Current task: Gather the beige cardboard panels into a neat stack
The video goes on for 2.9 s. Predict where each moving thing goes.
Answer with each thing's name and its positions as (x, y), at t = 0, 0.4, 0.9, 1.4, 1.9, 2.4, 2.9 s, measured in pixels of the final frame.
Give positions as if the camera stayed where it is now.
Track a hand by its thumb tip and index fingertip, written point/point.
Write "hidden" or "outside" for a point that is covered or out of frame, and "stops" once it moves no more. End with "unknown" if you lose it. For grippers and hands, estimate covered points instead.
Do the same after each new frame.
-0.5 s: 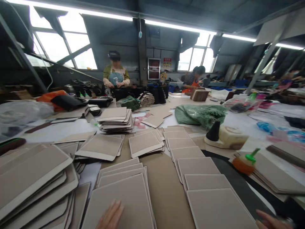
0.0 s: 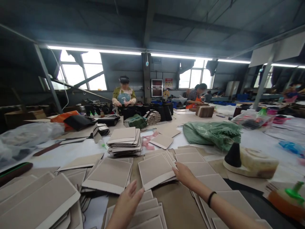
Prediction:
bundle of beige cardboard panels: (157, 169) (158, 172) (162, 171) (148, 159) (135, 206) (130, 225) (134, 215)
left hand: (140, 189)/(135, 182) (147, 163)/(148, 166) (153, 163)/(155, 165) (144, 158)/(141, 154) outside/(100, 228) outside/(84, 221) outside/(91, 225)
right hand: (174, 168)/(174, 166) (167, 157)/(170, 156) (166, 155)/(170, 157) unknown

